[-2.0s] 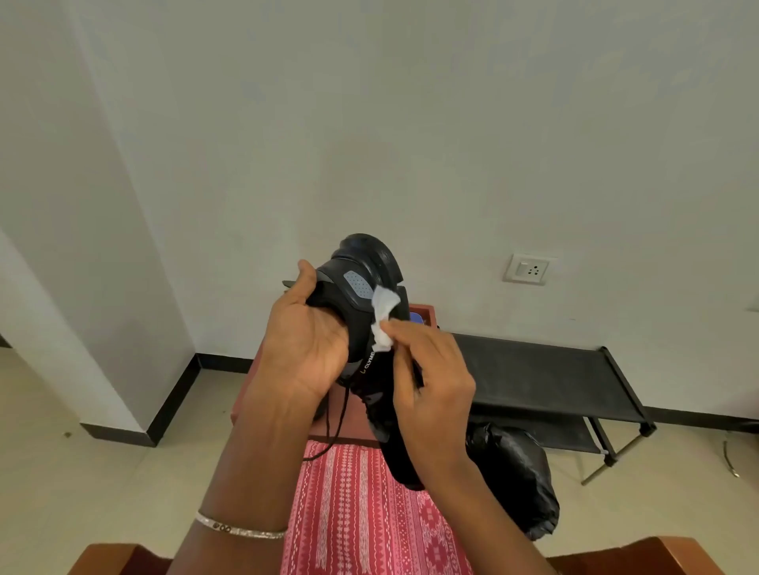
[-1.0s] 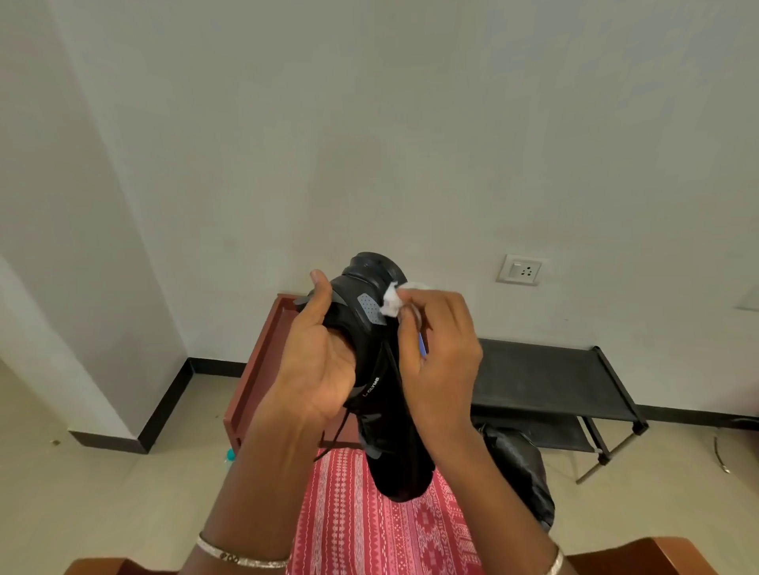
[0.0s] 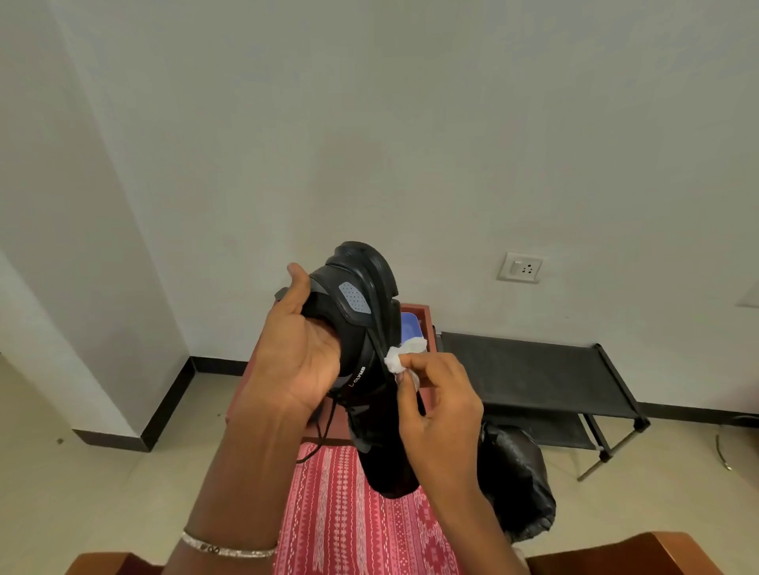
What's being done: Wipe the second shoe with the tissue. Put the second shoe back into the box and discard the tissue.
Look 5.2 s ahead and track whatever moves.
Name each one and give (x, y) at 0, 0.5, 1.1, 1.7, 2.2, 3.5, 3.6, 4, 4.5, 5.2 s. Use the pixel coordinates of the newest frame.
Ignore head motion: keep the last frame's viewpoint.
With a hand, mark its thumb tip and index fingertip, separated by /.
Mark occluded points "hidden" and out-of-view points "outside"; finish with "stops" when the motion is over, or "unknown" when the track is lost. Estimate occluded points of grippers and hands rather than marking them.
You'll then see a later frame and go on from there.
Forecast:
black sneaker: (365, 362) (375, 362) (379, 358) (385, 367) (380, 358) (368, 355) (373, 357) (372, 350) (391, 333) (355, 343)
white tissue: (403, 356) (391, 323) (385, 284) (382, 274) (407, 322) (400, 369) (399, 348) (391, 338) (445, 392) (433, 421)
black shoelace: (326, 427) (332, 427) (338, 426) (346, 426) (340, 421) (328, 422) (335, 420) (340, 413) (340, 391) (353, 324)
left hand: (300, 263)/(354, 269) (314, 257)/(370, 268) (322, 256)/(385, 263) (332, 265)/(397, 267) (321, 253)/(375, 262) (301, 255)/(345, 258) (315, 258)/(362, 263) (335, 261)/(373, 275) (422, 298)/(418, 305) (359, 388)/(354, 374)
right hand: (407, 374)/(401, 361) (400, 337)/(395, 329) (397, 299)/(392, 294) (398, 288)/(386, 270) (419, 333)/(409, 319) (411, 364)/(399, 352) (407, 340)/(397, 331) (403, 339)/(395, 330) (456, 372)/(448, 364) (434, 382)/(429, 372)

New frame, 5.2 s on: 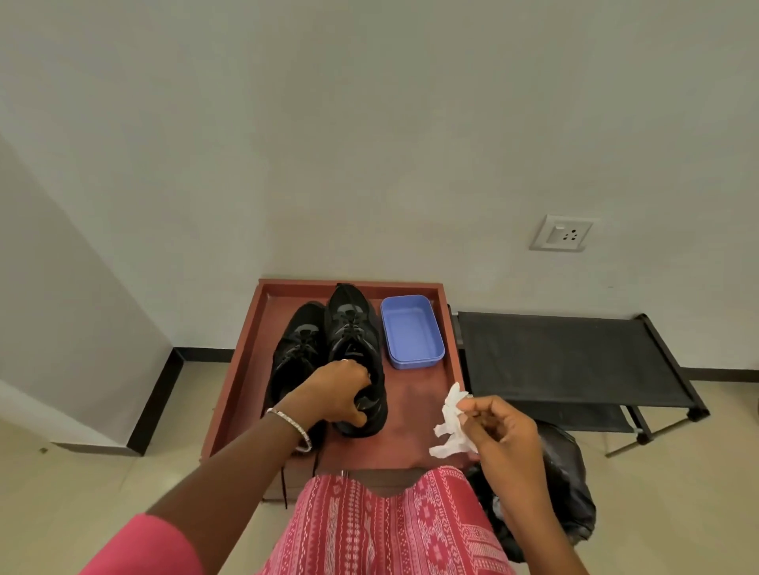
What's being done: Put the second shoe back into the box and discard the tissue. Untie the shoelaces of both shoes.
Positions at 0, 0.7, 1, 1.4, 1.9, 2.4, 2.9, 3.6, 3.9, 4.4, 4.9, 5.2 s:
black sneaker: (355, 353) (361, 370) stops
white tissue: (453, 423) (436, 424) (448, 412) (525, 451) (505, 506) (505, 506) (505, 506) hidden hidden hidden hidden hidden
black shoelace: (351, 325) (359, 343) (360, 345) (360, 345) (360, 345) (360, 345) (359, 344) (405, 353) (401, 406) (359, 352) stops
left hand: (363, 418)/(356, 397) (364, 430)/(368, 399) (418, 398)/(408, 384) (513, 443)/(521, 446) (463, 414)/(472, 415) (344, 365)/(349, 358) (352, 362)/(345, 350) (350, 362)/(345, 352) (335, 345)/(341, 344) (344, 349)/(348, 342) stops
right hand: (463, 421)/(457, 412) (447, 435)/(447, 417) (461, 436)/(467, 417) (548, 467)/(556, 458) (563, 464)/(561, 458) (400, 384)/(394, 377) (358, 337)/(360, 343) (447, 304)/(426, 300) (427, 362)/(432, 374) (367, 351)/(362, 347) (374, 349)/(369, 346) (374, 345)/(370, 346)

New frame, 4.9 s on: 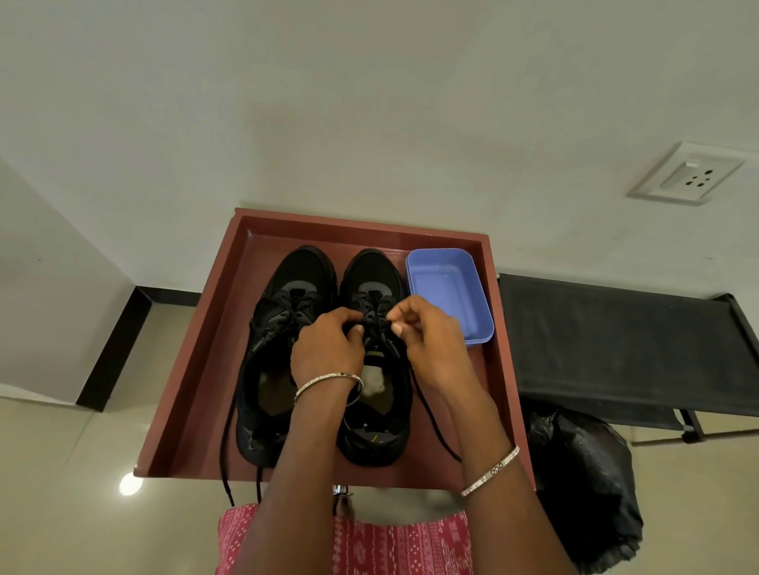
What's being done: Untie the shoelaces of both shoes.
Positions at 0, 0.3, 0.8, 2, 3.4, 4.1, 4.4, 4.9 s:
left hand: (358, 321)/(360, 309) (359, 322)/(361, 306) (365, 326)/(370, 318) (351, 322)/(351, 317) (378, 333)/(363, 327) (360, 316)/(367, 319) (358, 307)/(365, 312) (357, 310)/(361, 303)

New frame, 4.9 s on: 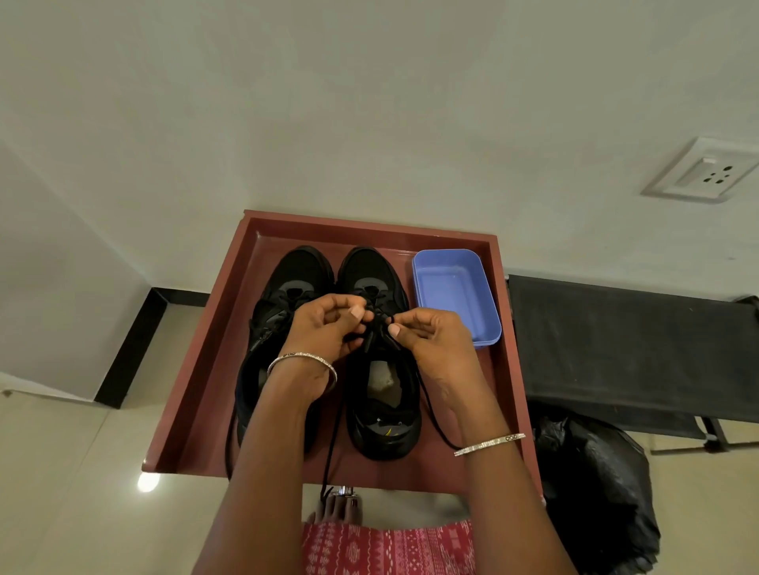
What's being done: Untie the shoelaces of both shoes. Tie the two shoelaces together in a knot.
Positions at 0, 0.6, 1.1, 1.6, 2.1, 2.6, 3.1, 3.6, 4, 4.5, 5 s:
black sneaker: (379, 352) (379, 352) (379, 352) (377, 357) (384, 352) (377, 358) (377, 349) (379, 344) (380, 364) (385, 377) (385, 377)
black shoelace: (381, 319) (378, 321) (394, 345) (437, 319) (439, 221) (370, 341) (356, 221) (378, 160) (303, 124) hidden hidden
left hand: (361, 310)/(365, 304) (354, 318)/(359, 322) (375, 358)/(357, 334) (404, 340)/(369, 299) (411, 360)/(377, 302) (342, 340)/(353, 385) (329, 75)/(360, 160) outside/(394, 53) unknown
right hand: (391, 329)/(391, 321) (392, 326)/(392, 326) (410, 352)/(411, 352) (437, 290)/(429, 288) (466, 163)/(475, 117) (399, 337)/(409, 327) (353, 362)/(414, 348) (360, 359)/(414, 347) (382, 370)/(419, 361) unknown

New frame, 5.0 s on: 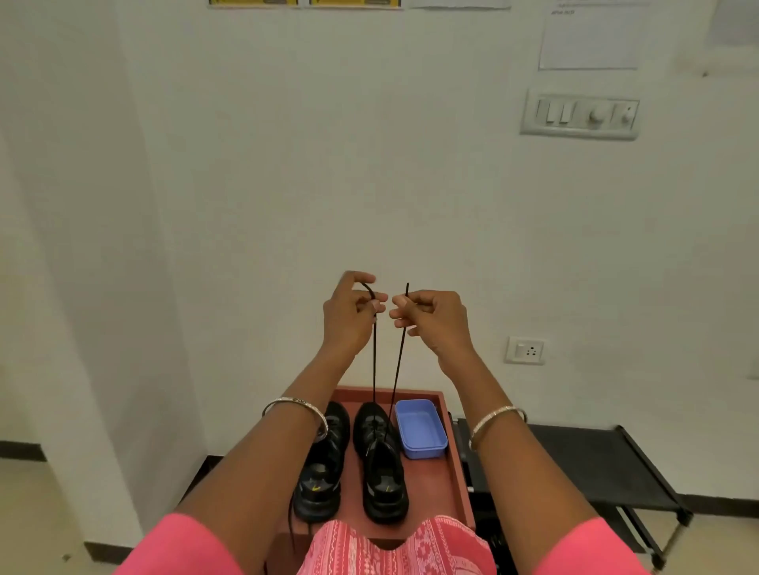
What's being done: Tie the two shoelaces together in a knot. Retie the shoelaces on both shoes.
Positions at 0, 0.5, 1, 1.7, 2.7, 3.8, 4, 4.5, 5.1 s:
black shoelace: (387, 338) (394, 317) (395, 311) (406, 322) (385, 310) (385, 360) (384, 359) (382, 435) (380, 444)
left hand: (371, 304)/(373, 284) (390, 278)/(398, 282) (390, 278)/(392, 278) (402, 281)/(400, 282) (388, 283)/(391, 285) (373, 340)/(358, 353) (358, 342)/(350, 350) (304, 407)/(302, 405) (375, 447)/(371, 442)
right hand: (401, 298)/(397, 303) (393, 276)/(400, 282) (397, 272)/(401, 278) (409, 271)/(402, 285) (392, 289)/(393, 297) (401, 350)/(398, 362) (406, 357)/(412, 363) (475, 419)/(472, 427) (387, 447)/(389, 443)

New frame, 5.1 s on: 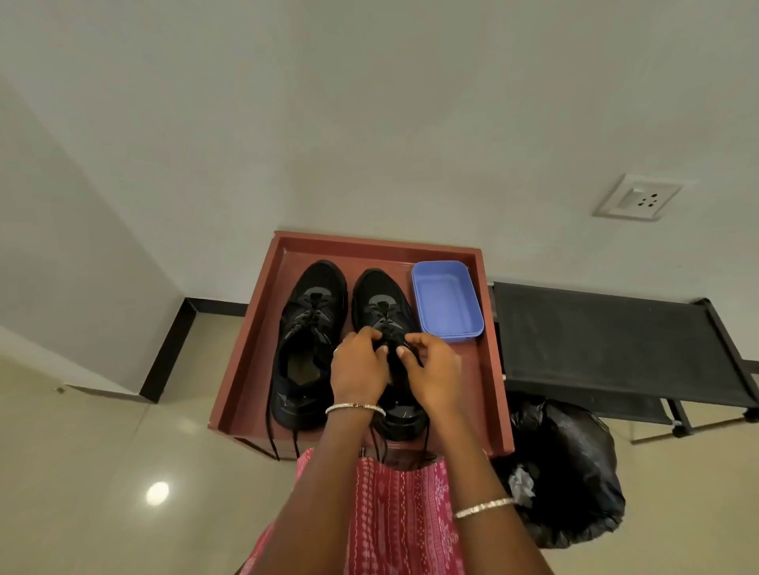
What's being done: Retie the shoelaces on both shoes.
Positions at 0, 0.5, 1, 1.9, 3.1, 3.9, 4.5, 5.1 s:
black shoelace: (390, 341) (390, 341) (389, 338) (389, 329) (387, 313) (393, 315) (392, 319) (388, 320)
left hand: (383, 346)/(378, 335) (364, 336)/(365, 340) (370, 328)/(368, 333) (360, 309)/(373, 314) (388, 320)/(383, 307) (382, 326)/(393, 320) (384, 320)/(386, 320) (385, 316)/(384, 319)
right hand: (401, 350)/(404, 340) (409, 336)/(410, 340) (406, 335)/(410, 340) (428, 313)/(413, 317) (395, 314)/(389, 313) (397, 313)/(390, 321) (401, 299)/(399, 308) (395, 321)/(401, 309)

